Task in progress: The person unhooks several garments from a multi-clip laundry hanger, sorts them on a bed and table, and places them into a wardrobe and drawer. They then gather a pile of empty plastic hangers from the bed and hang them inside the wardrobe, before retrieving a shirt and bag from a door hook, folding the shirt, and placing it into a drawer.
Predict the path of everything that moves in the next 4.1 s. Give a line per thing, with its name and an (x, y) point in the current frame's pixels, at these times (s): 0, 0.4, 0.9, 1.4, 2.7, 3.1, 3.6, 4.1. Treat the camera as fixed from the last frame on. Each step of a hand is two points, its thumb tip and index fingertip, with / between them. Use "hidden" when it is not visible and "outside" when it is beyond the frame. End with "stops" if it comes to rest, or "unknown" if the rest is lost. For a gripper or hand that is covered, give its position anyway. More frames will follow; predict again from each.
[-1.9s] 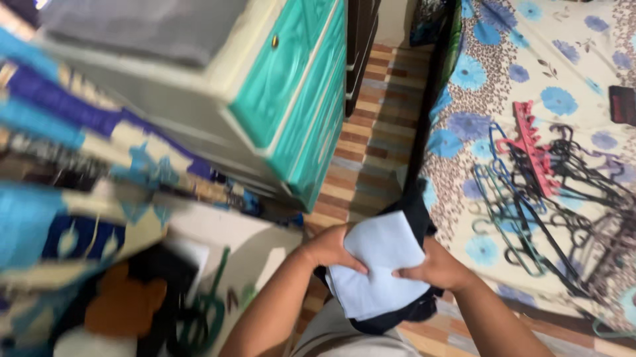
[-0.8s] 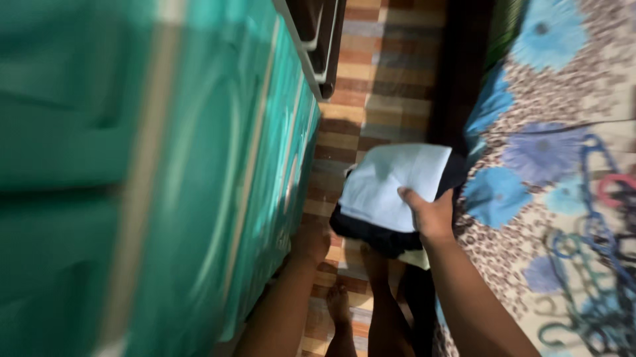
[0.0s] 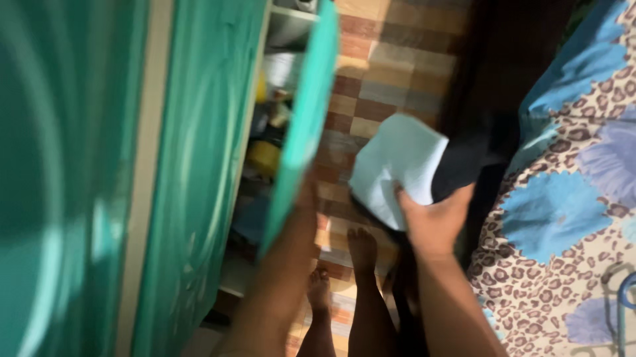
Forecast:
stack of folded light blue and black clothes: (412, 174) (458, 156) (282, 186) (263, 198) hidden hidden hidden hidden
teal plastic drawer: (301, 134) (270, 171) (270, 171) (270, 171) (239, 180) (213, 242) stops
left hand: (312, 186)/(310, 172) (369, 244)/(372, 228) (242, 242)/(240, 234) (260, 243)/(242, 238) (256, 255)/(263, 242) outside outside outside
right hand: (399, 187)/(454, 155) (436, 183)/(515, 151) (258, 185)/(294, 155) (263, 210)/(275, 205) (263, 195)/(258, 194) outside/(317, 343) outside outside

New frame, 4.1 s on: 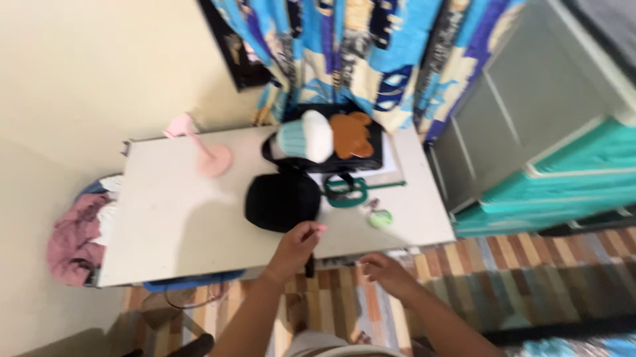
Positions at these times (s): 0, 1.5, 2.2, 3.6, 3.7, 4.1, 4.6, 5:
brown mouse plush toy in a cupcake: (324, 137) (273, 132) (231, 110) stops
small black sling bag: (282, 201) (282, 201) (282, 201) (279, 218) (279, 210) (259, 178) (262, 226) (217, 356)
left hand: (321, 233)/(326, 229) (240, 187)/(246, 190) (219, 173)/(225, 177) (264, 207)/(260, 199) (259, 204)/(254, 193) (240, 166)/(245, 161) (245, 222)/(248, 214) outside
right hand: (364, 267)/(360, 267) (274, 103)/(276, 105) (229, 111)/(225, 96) (301, 217)/(307, 192) (292, 205)/(294, 196) (275, 190)/(266, 183) (256, 227)/(251, 215) (222, 343)/(215, 310)

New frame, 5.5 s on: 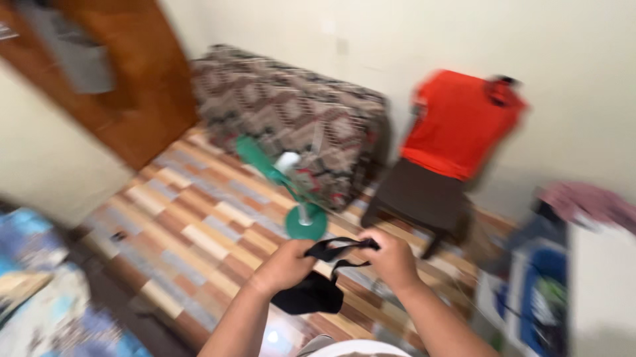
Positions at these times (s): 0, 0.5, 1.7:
small black sling bag: (310, 292) (155, 277) (50, 111)
left hand: (314, 258)/(324, 250) (120, 230)/(123, 226) (8, 72)/(8, 70)
right hand: (367, 248)/(362, 235) (217, 172)/(211, 166) (90, 55)/(91, 50)

